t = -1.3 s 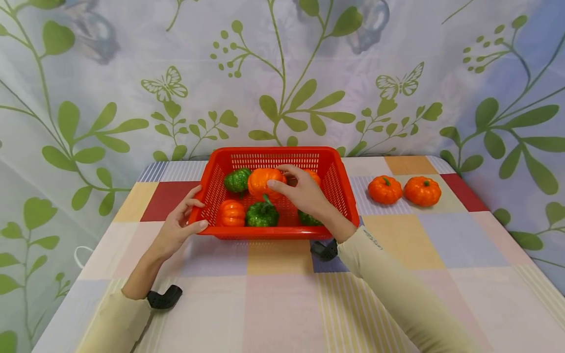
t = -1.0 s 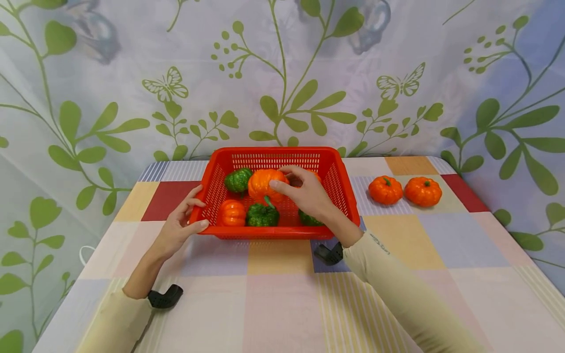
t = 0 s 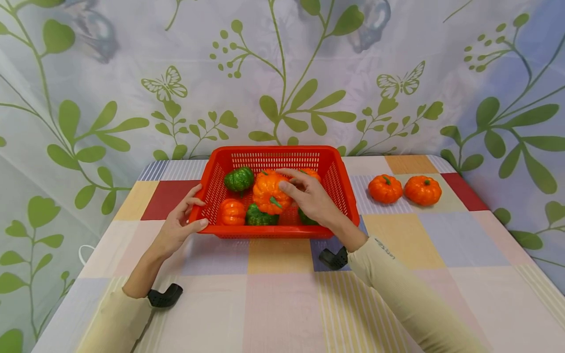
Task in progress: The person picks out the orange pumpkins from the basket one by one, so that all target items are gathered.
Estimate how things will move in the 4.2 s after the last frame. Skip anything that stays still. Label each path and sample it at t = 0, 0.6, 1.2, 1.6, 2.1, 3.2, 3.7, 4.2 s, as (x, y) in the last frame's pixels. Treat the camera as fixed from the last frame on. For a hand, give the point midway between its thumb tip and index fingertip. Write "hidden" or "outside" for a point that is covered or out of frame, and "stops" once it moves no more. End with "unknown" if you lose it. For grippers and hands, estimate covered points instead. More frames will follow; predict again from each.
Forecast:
orange pumpkin: (272, 192) (281, 191) (288, 192) (296, 189) (310, 185) (340, 182) (361, 196) (383, 207)
right hand: (281, 178) (289, 176) (298, 176) (307, 173) (322, 171) (346, 179) (369, 193) (394, 206)

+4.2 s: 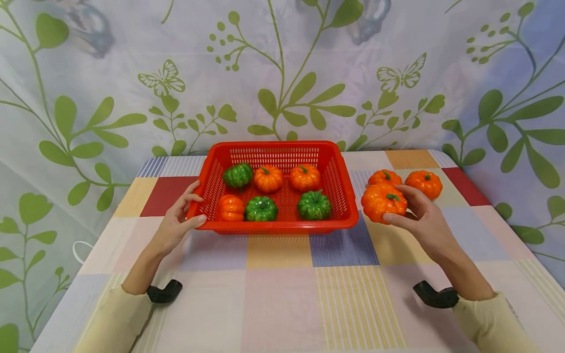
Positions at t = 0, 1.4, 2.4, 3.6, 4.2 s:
orange pumpkin: (383, 203) (398, 212) stops
right hand: (394, 202) (408, 208) (411, 207) (406, 202) (353, 204)

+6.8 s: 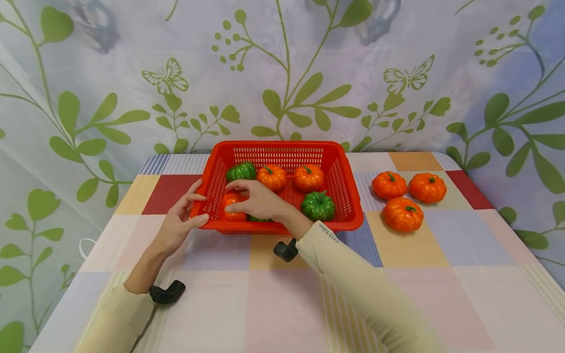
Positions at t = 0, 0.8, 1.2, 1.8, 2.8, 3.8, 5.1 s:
orange pumpkin: (233, 207) (233, 208) (233, 209) (233, 209) (233, 194) (248, 189) (272, 188)
right hand: (229, 197) (232, 202) (234, 203) (235, 205) (239, 184) (253, 179) (273, 178)

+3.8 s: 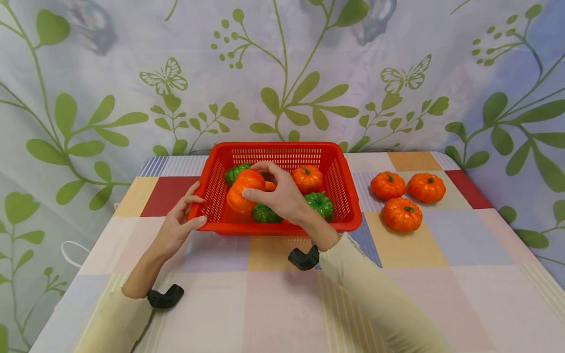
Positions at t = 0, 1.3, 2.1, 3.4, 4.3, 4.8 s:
orange pumpkin: (245, 191) (269, 189) (299, 187) (361, 203) (422, 209) (448, 207)
right hand: (251, 181) (270, 179) (301, 183) (368, 203) (428, 206) (457, 203)

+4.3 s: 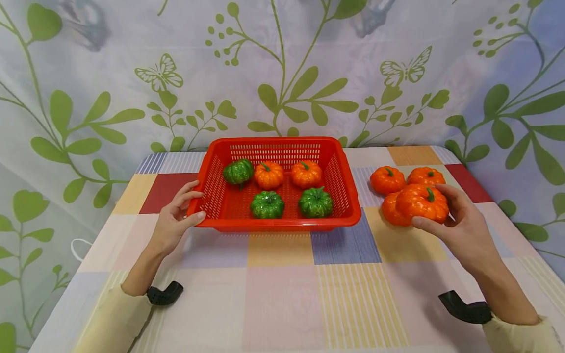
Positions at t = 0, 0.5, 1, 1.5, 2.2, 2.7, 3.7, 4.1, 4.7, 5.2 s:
orange pumpkin: (422, 204) (448, 202) (451, 206) (443, 211) stops
right hand: (428, 202) (457, 198) (463, 200) (456, 206) (453, 206) (454, 206) (458, 190) (421, 187) (373, 171) (340, 160)

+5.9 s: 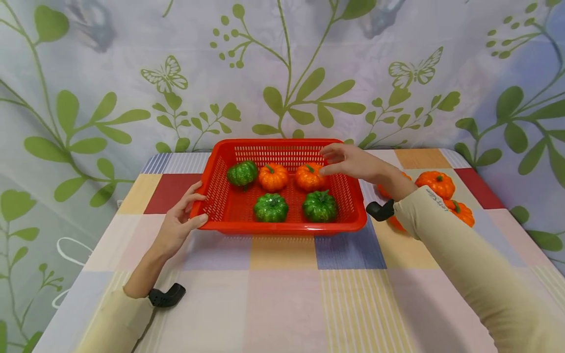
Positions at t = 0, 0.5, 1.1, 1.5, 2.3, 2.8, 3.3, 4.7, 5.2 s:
orange pumpkin: (310, 176) (310, 176) (310, 176) (302, 178) (302, 180) (301, 174) (298, 170) (306, 185) (330, 201)
right hand: (324, 161) (310, 157) (304, 166) (304, 171) (304, 176) (303, 169) (298, 163) (306, 177) (330, 193)

